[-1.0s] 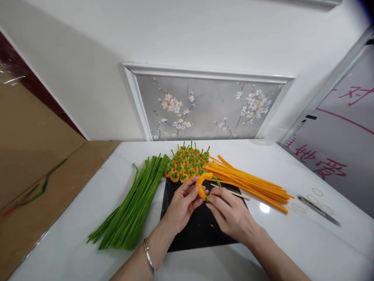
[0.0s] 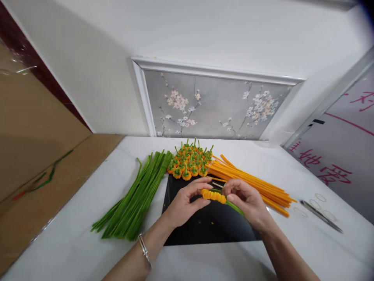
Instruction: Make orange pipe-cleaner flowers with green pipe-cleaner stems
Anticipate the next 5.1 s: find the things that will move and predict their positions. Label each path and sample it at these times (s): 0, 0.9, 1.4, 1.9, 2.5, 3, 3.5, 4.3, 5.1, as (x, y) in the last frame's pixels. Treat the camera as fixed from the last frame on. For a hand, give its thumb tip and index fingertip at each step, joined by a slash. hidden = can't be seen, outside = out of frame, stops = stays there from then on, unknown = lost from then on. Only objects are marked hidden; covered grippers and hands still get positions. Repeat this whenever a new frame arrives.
orange pipe-cleaner flower with green stem: (214, 197) (209, 192) (210, 196) (213, 200) (211, 201) (213, 205) (214, 204) (213, 199) (208, 191)
left hand: (209, 201)/(212, 188) (204, 190)/(204, 188) (205, 194)/(206, 192) (209, 201)/(211, 196) (210, 204)/(213, 196) (212, 207)/(217, 202) (213, 208)/(215, 196) (208, 200)/(207, 198) (207, 192)/(206, 190)
right hand: (226, 194)/(225, 190) (219, 192)/(218, 191) (220, 195)/(221, 201) (224, 201)/(224, 203) (223, 200)/(225, 205) (227, 201)/(230, 207) (225, 200)/(226, 204) (220, 199)/(224, 199) (216, 197)/(211, 199)

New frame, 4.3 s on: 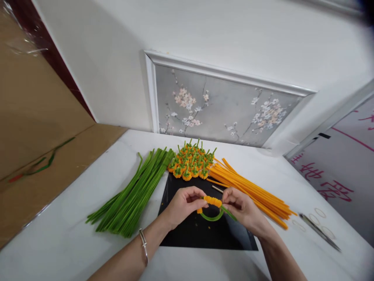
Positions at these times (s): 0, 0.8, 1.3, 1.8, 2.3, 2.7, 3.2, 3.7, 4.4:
orange pipe-cleaner flower with green stem: (213, 202) (208, 193) (216, 213) (211, 201) (206, 220) (203, 213) (201, 205) (203, 203) (208, 199)
left hand: (208, 203)/(207, 201) (208, 195)/(207, 193) (214, 200)/(212, 212) (209, 192)/(209, 206) (216, 209)/(213, 218) (212, 206)/(213, 211) (206, 193)/(207, 193) (199, 184)/(207, 188) (204, 191)/(204, 204)
right hand: (221, 204)/(224, 204) (217, 200)/(212, 202) (214, 196)/(213, 203) (232, 187)/(230, 193) (223, 190)/(222, 195) (239, 185)/(238, 190) (219, 196)/(214, 188) (214, 199)/(206, 200) (217, 198)/(210, 196)

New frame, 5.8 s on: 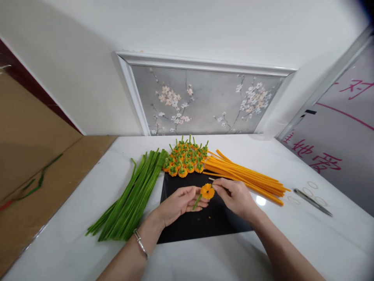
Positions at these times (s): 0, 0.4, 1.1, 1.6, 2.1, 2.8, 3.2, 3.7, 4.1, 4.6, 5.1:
left hand: (199, 189)/(205, 195) (207, 203)/(211, 205) (202, 196)/(205, 194) (208, 202)/(210, 197) (210, 200)/(204, 186) (205, 197)/(204, 187) (206, 191)/(206, 187) (209, 196)/(209, 187) (210, 195)/(210, 185) (205, 192)/(209, 186) (205, 189)/(208, 185)
right hand: (216, 185)/(212, 188) (215, 186)/(211, 190) (213, 195)/(205, 183) (210, 190)/(205, 190) (207, 195)/(202, 193) (212, 197)/(202, 190) (215, 195)/(207, 186) (216, 192)/(213, 197) (216, 193)/(209, 196) (220, 192)/(209, 194) (216, 190)/(211, 195)

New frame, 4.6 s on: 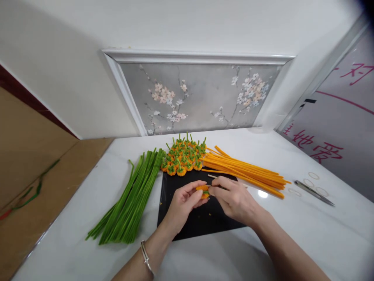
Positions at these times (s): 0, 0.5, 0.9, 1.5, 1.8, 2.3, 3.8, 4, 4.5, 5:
orange pipe-cleaner flower with green stem: (204, 191) (204, 191) (204, 194) (208, 213) (202, 200) (201, 196) (203, 199) (203, 199) (199, 197) (197, 193)
left hand: (203, 191)/(207, 184) (203, 188)/(206, 183) (205, 190)/(205, 187) (215, 209)/(211, 212) (206, 190)/(208, 195) (203, 187)/(205, 192) (207, 200)/(205, 197) (207, 204)/(207, 197) (206, 204)/(206, 196) (202, 199)/(204, 190)
right hand: (218, 190)/(207, 192) (214, 188)/(209, 193) (218, 190)/(205, 183) (202, 201)/(201, 204) (228, 179)/(224, 176) (209, 190)/(208, 196) (209, 195)/(203, 201) (211, 195)/(201, 199) (209, 197)/(201, 202) (208, 194)/(198, 194)

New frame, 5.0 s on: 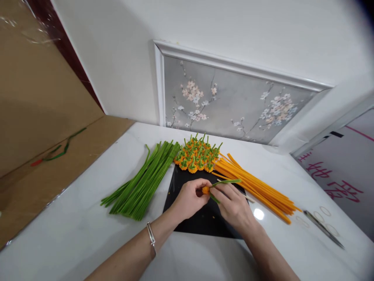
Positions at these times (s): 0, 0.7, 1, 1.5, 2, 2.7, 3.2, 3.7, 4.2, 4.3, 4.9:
orange pipe-cleaner flower with green stem: (207, 190) (207, 189) (207, 187) (220, 190) (217, 194) (216, 186) (216, 186) (213, 189) (211, 194) (212, 194) (215, 190)
left hand: (210, 197)/(214, 189) (208, 195)/(213, 187) (206, 190)/(216, 183) (221, 195)/(218, 183) (217, 199)/(221, 190) (214, 187)/(215, 186) (213, 186)/(214, 187) (213, 185)/(213, 190) (214, 183)/(210, 190) (213, 183)/(212, 191) (217, 185)/(215, 187)
right hand: (219, 194)/(209, 191) (215, 192)/(210, 192) (213, 188)/(211, 193) (221, 189)/(220, 189) (215, 193)/(218, 196) (215, 190)/(213, 190) (217, 190)/(214, 189) (212, 190)/(213, 189) (216, 187)/(213, 187) (217, 187)/(214, 188) (218, 185)/(217, 189)

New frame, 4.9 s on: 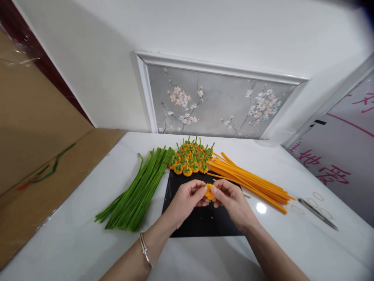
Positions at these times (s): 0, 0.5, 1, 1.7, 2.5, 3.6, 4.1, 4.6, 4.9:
left hand: (210, 187)/(209, 189) (211, 189)/(209, 187) (209, 186)/(206, 180) (207, 184)/(205, 185) (208, 186)/(209, 183) (211, 193)/(215, 190) (210, 196)/(218, 192) (209, 195)/(215, 191) (211, 197)/(215, 191)
right hand: (211, 187)/(212, 191) (212, 186)/(212, 188) (213, 186)/(213, 188) (212, 187)/(208, 181) (216, 191)/(211, 187) (217, 190)/(215, 191) (216, 193)/(216, 194) (219, 192)/(214, 194) (219, 191)/(216, 193)

